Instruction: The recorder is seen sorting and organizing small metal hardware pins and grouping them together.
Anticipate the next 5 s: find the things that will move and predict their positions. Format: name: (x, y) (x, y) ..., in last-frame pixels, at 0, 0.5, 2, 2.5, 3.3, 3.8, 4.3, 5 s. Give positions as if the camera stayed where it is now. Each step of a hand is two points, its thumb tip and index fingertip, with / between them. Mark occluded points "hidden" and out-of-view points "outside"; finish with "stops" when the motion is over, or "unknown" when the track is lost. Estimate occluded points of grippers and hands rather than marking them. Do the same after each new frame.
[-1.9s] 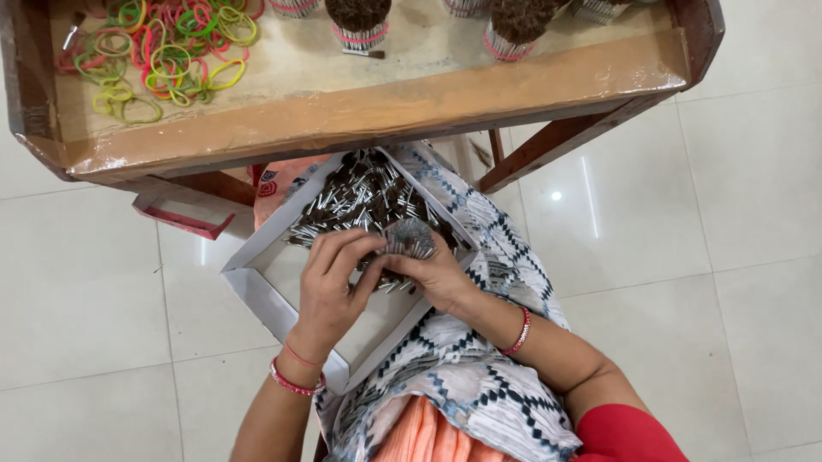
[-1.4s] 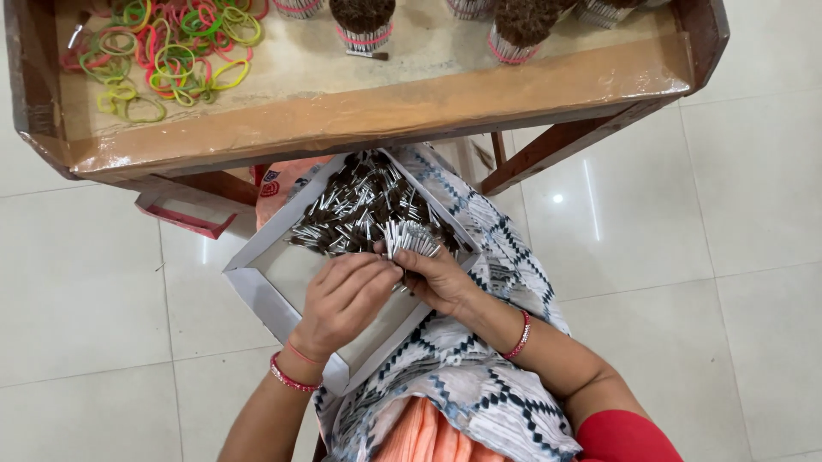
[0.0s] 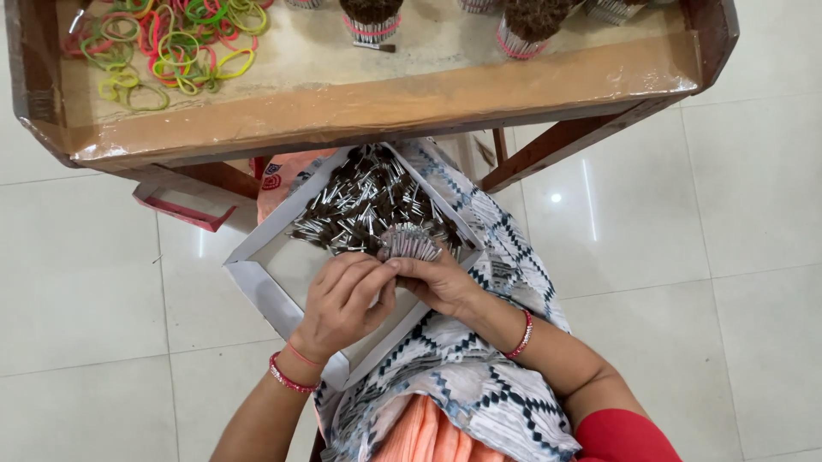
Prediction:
bundle of metal pins with brown bristles: (410, 245) (411, 269) (424, 240) (427, 237) (434, 224) (420, 238) (422, 251) (434, 252)
left hand: (387, 277)/(390, 263) (410, 307)/(417, 241) (397, 286)/(418, 260) (392, 258)/(400, 241) (404, 244)/(393, 229) (387, 251)/(384, 240) (426, 294)/(426, 222) (381, 210)/(400, 184)
right hand: (396, 263)/(388, 245) (386, 289)/(383, 257) (416, 248)/(410, 243) (410, 256)/(411, 225) (421, 233)/(409, 231) (404, 258)/(400, 237) (403, 269)/(395, 244) (415, 275)/(412, 257)

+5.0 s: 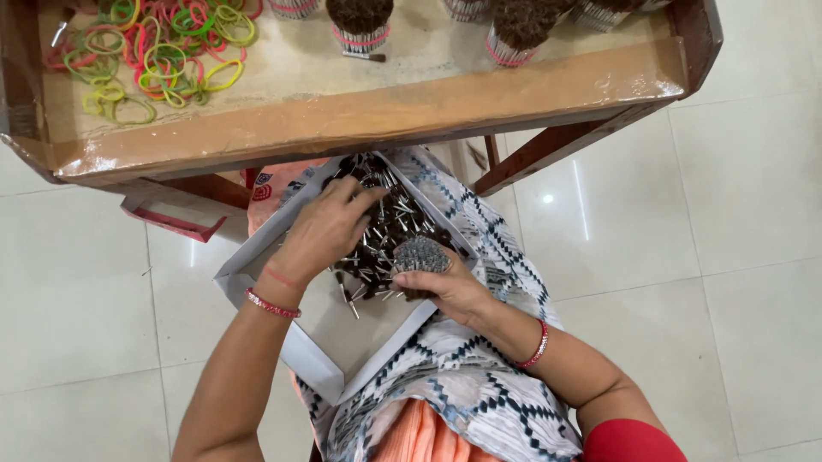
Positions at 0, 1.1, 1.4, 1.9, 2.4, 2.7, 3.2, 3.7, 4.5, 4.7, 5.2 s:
bundle of metal pins with brown bristles: (420, 257) (419, 230) (424, 228) (400, 246) (404, 254) (413, 233) (422, 231) (414, 235) (408, 229) (400, 246) (406, 278)
left hand: (365, 216)/(383, 189) (367, 262)/(368, 246) (369, 253)/(369, 242) (397, 280)/(387, 219) (369, 237)/(367, 218) (358, 214)/(355, 206) (319, 254)/(316, 241) (343, 227)/(336, 220) (371, 273)/(352, 233) (390, 288)/(382, 227) (405, 321)/(409, 270)
right hand: (401, 281)/(398, 262) (403, 236)/(398, 227) (406, 234)/(405, 221) (386, 264)/(382, 239) (389, 282)/(384, 264) (396, 243)/(399, 227) (407, 240)/(406, 227) (395, 244)/(400, 225) (395, 241)/(392, 230) (387, 260)/(384, 235) (392, 302)/(382, 270)

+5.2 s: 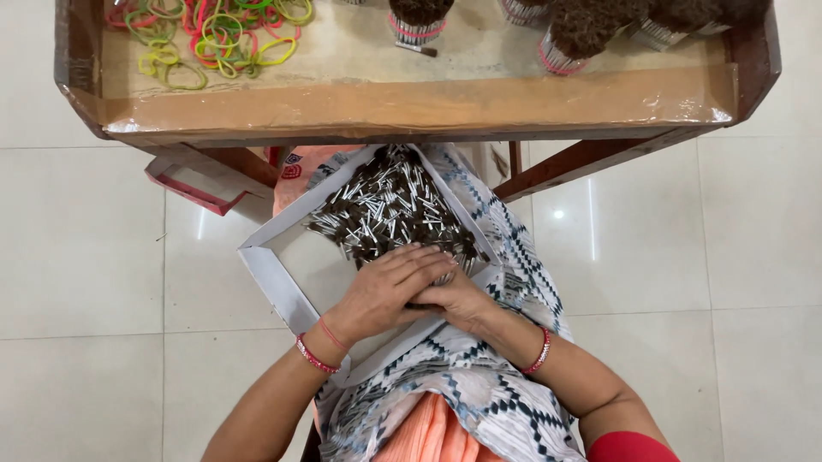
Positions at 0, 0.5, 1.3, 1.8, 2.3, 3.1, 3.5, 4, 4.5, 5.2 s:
bundle of metal pins with brown bristles: (438, 272) (440, 231) (438, 227) (439, 215) (429, 221) (424, 234) (426, 226) (429, 226) (425, 235) (452, 210)
left hand: (436, 314)/(449, 264) (344, 206)/(342, 199) (373, 175)/(363, 153) (412, 235)/(405, 219) (377, 250)/(383, 239) (410, 247)/(410, 221) (399, 276)/(413, 257) (379, 234)/(377, 223) (421, 276)/(428, 217) (398, 260)/(392, 250)
right hand: (418, 294)/(410, 261) (420, 243)/(421, 227) (422, 238)/(429, 216) (418, 221)/(423, 204) (414, 238)/(416, 212) (407, 252)/(407, 228) (416, 244)/(408, 235) (413, 247)/(406, 230) (408, 252)/(406, 229) (436, 221)/(424, 210)

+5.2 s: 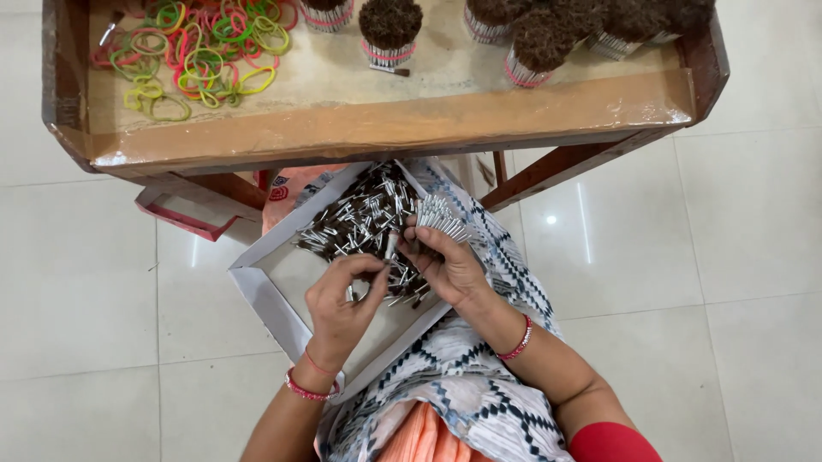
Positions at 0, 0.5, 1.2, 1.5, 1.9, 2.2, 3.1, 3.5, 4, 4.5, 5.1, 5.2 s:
bundle of metal pins with brown bristles: (439, 221) (413, 252) (419, 260) (415, 271) (432, 251) (432, 227) (475, 171) (470, 162) (359, 82) (404, 3) (383, 62) (378, 84)
green rubber band: hidden hidden hidden hidden hidden hidden outside (85, 38) stops
yellow rubber band: hidden hidden hidden hidden hidden hidden hidden (223, 60) (303, 76) (191, 65) hidden hidden
left hand: (389, 271)/(382, 262) (413, 288)/(405, 216) (415, 296)/(432, 248) (413, 293)/(429, 253) (420, 289)/(432, 233) (211, 34)/(212, 19) outside (231, 68)/(227, 49) (298, 104)/(287, 73) (199, 74)/(187, 44) (213, 60)/outside (296, 112)/outside
right hand: (424, 232)/(412, 222) (393, 275)/(388, 244) (400, 273)/(390, 246) (405, 273)/(389, 238) (407, 267)/(399, 237) (410, 256)/(413, 227) (444, 201)/(446, 161) (436, 188)/(442, 146) (331, 116)/(327, 88) (366, 34)/(369, 3) (359, 96)/(357, 61) (356, 119)/(351, 86)

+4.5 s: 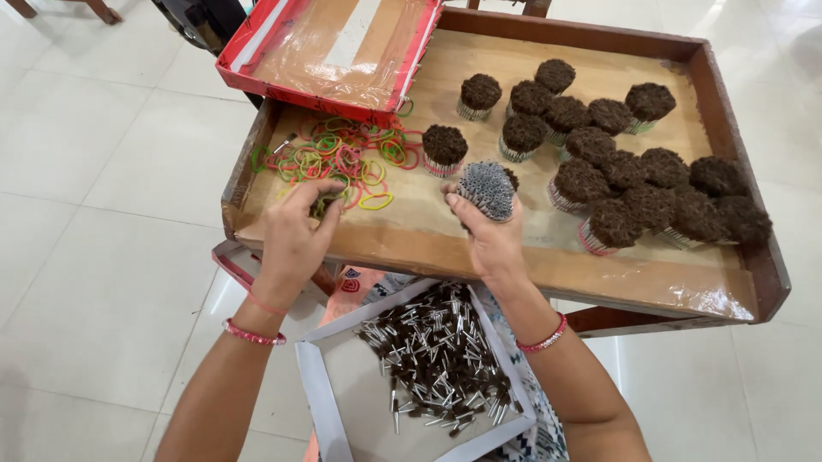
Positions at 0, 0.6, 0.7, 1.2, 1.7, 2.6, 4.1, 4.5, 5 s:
bundle of metal pins with brown bristles: (487, 190) (461, 223) (453, 236) (457, 322) (452, 362) (494, 331) (499, 291) (470, 328) (468, 359)
red rubber band: hidden hidden hidden hidden hidden hidden (401, 178) (425, 289) (419, 371)
left hand: (335, 201)/(337, 183) (346, 193)/(343, 154) (391, 242)/(404, 174) (443, 356)/(483, 304) (447, 388)/(474, 350) (382, 150)/(380, 139) (403, 186)/(405, 169) (418, 309)/(429, 294) (424, 381)/(423, 340)
right hand: (454, 202)/(462, 185) (436, 241)/(442, 217) (430, 256)/(432, 232) (428, 337)/(433, 296) (430, 374)/(424, 338) (469, 349)/(473, 314) (467, 308)/(478, 282) (441, 354)/(451, 314) (444, 379)/(455, 345)

